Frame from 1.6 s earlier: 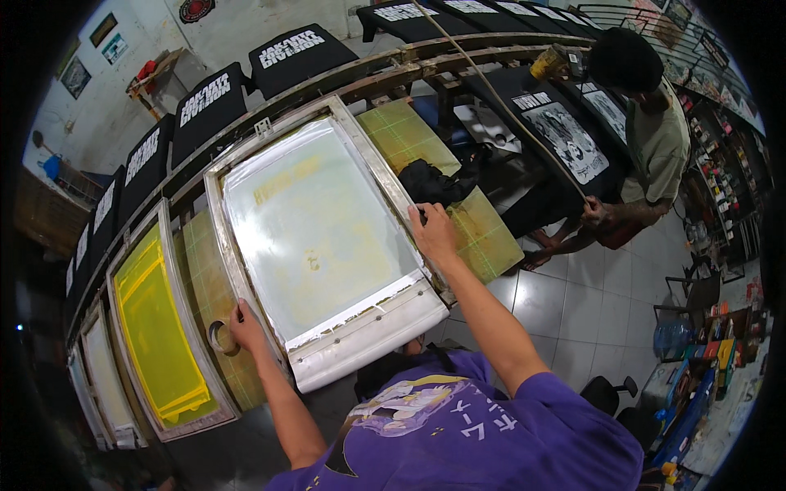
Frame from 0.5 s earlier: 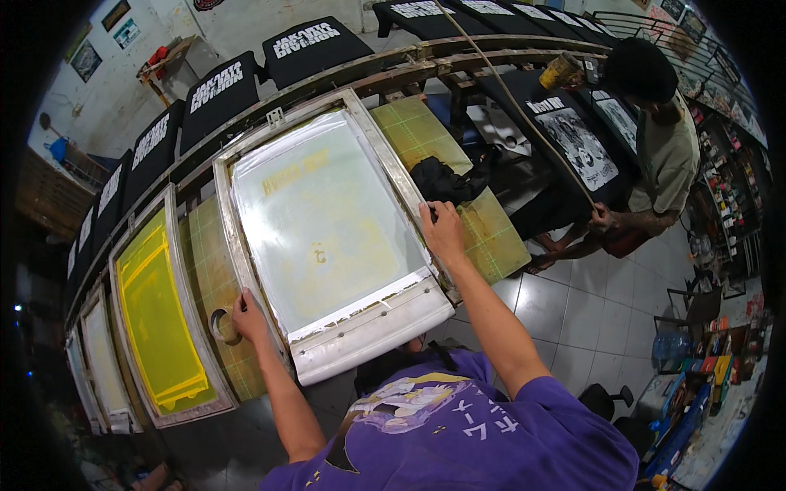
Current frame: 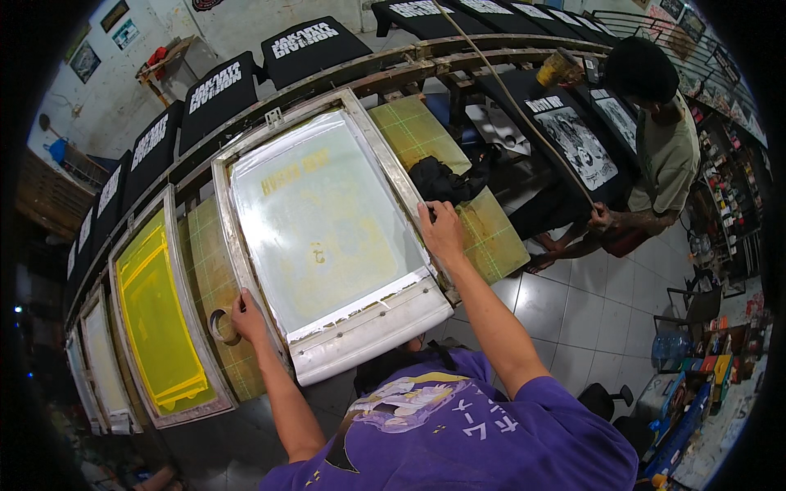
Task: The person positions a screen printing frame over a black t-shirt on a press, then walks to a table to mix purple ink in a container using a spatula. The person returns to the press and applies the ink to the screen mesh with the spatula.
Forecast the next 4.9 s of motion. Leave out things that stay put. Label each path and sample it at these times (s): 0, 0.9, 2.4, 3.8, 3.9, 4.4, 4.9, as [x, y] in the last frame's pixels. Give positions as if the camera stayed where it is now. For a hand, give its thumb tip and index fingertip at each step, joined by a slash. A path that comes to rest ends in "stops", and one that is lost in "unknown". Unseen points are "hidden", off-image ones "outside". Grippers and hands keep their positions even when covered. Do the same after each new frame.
metal screen printing frame with white-inked mesh: [328, 233] [327, 234] [321, 228] [568, 225] [573, 220] [557, 161] [550, 144]
wide aluminum squeegee: [373, 333] [373, 333] [373, 333] [568, 334] [577, 323] [596, 236] [593, 215]
left hand: [243, 289]/[243, 294] [245, 289]/[244, 294] [242, 289]/[243, 290] [484, 237]/[469, 226] [497, 234]/[481, 224] [516, 187]/[499, 181] [516, 179]/[497, 176]
right hand: [422, 206]/[428, 207] [423, 205]/[429, 207] [405, 206]/[429, 210] [637, 240]/[633, 246] [639, 231]/[635, 237] [614, 151]/[609, 157] [602, 136]/[597, 140]

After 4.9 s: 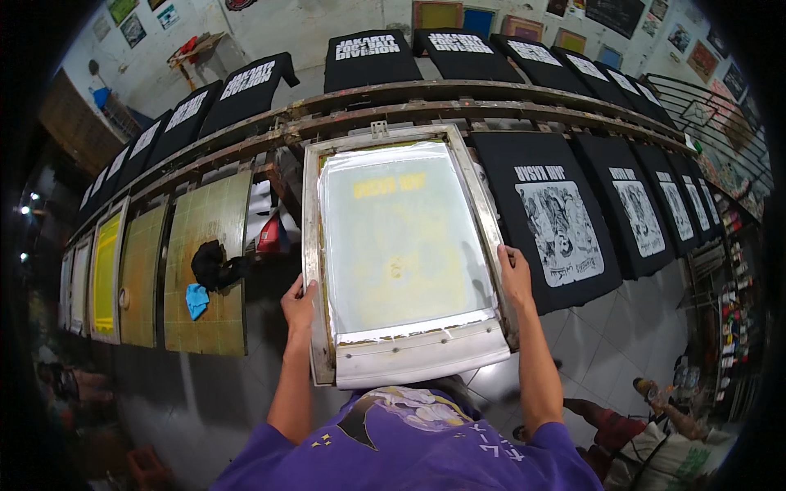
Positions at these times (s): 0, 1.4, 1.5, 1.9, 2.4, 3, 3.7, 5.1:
wide aluminum squeegee: [422, 356] [421, 340] [420, 326] [390, 151] [396, 192] [424, 353] [406, 258] [425, 358]
left hand: [315, 283]/[303, 274] [354, 352]/[364, 338] [348, 336]/[359, 319] [345, 165]/[344, 156] [348, 205]/[347, 195] [357, 365]/[366, 344] [344, 268]/[354, 251] [357, 350]/[368, 337]
right hand: [502, 246]/[505, 249] [486, 329]/[480, 322] [488, 311]/[480, 305] [447, 146]/[442, 145] [456, 184]/[447, 182] [487, 336]/[480, 326] [463, 241]/[457, 234] [482, 329]/[475, 317]

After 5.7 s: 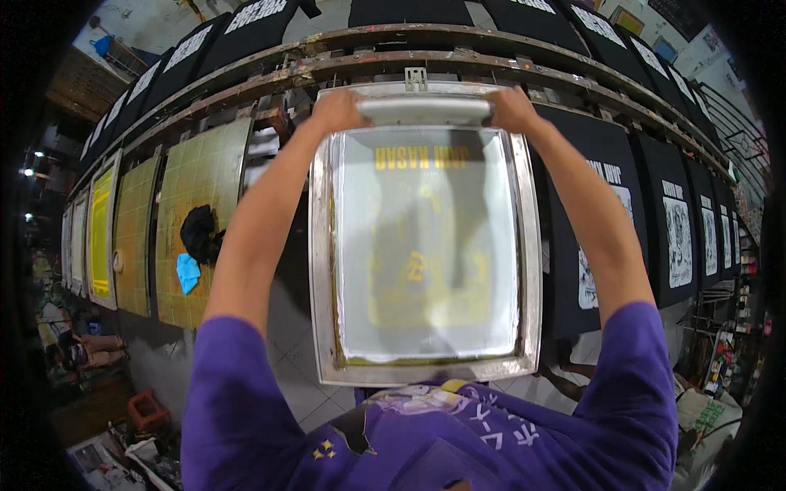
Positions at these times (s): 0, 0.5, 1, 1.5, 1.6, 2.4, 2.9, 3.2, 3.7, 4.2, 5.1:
metal screen printing frame with white-inked mesh: [424, 233] [424, 233] [424, 233] [426, 226] [426, 228] [210, 281] [184, 267] [175, 244] [177, 233] [166, 235] [170, 238]
wide aluminum squeegee: [424, 110] [429, 333] [426, 367] [431, 369] [428, 365] [263, 408] [208, 383] [180, 354] [162, 331] [151, 335] [151, 335]
left hand: [368, 131]/[362, 110] [347, 349]/[363, 326] [359, 379]/[337, 354] [310, 292]/[315, 299] [314, 283]/[316, 291] [159, 375]/[168, 366] [134, 341]/[146, 336] [120, 306]/[130, 303] [123, 279]/[133, 281] [117, 280]/[122, 279] [120, 279]/[120, 274]
right hand: [493, 124]/[487, 109] [515, 337]/[497, 317] [498, 380]/[509, 352] [549, 287]/[547, 277] [545, 274]/[542, 267] [272, 321]/[295, 292] [214, 312]/[241, 292] [195, 288]/[222, 274] [181, 278]/[208, 273] [167, 280]/[196, 278] [170, 280]/[197, 280]

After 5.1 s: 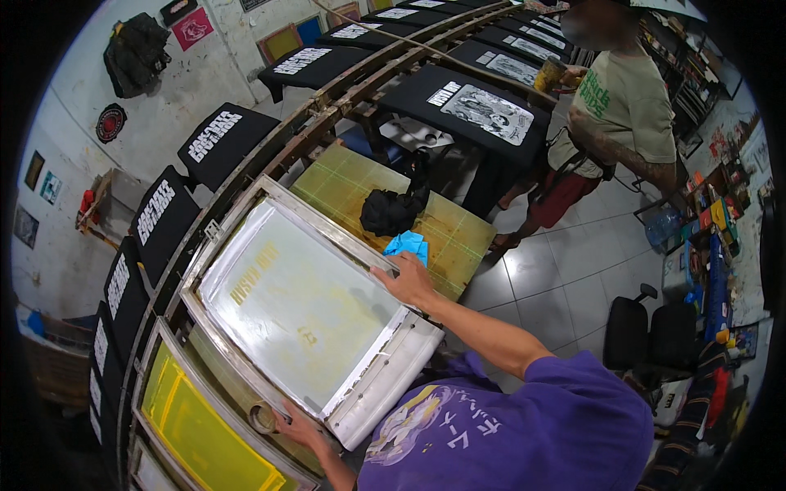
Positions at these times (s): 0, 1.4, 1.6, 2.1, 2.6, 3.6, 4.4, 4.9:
metal screen printing frame with white-inked mesh: [305, 309] [306, 303] [304, 307] [289, 319] [289, 311] [307, 304] [302, 309] [306, 311]
left hand: [283, 399]/[273, 408] [265, 403]/[261, 405] [258, 411]/[254, 417] [262, 395]/[264, 410] [266, 382]/[270, 401] [264, 407]/[265, 417] [236, 359]/[232, 359] [232, 355]/[236, 362]
right hand: [374, 272]/[390, 259] [369, 251]/[366, 247] [368, 263]/[363, 255] [379, 284]/[358, 272] [377, 284]/[358, 269] [373, 262]/[368, 258] [344, 225]/[358, 223] [348, 222]/[360, 224]

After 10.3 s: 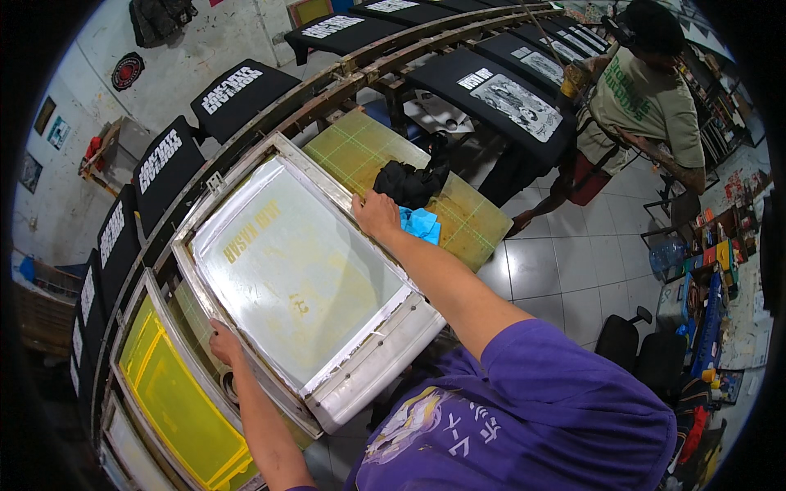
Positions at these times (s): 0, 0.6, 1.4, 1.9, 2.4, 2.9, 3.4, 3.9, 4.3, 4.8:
right hand: [356, 197]/[369, 205] [359, 195]/[373, 201] [362, 189]/[374, 189] [363, 190]/[374, 192] [359, 195]/[371, 202] stops

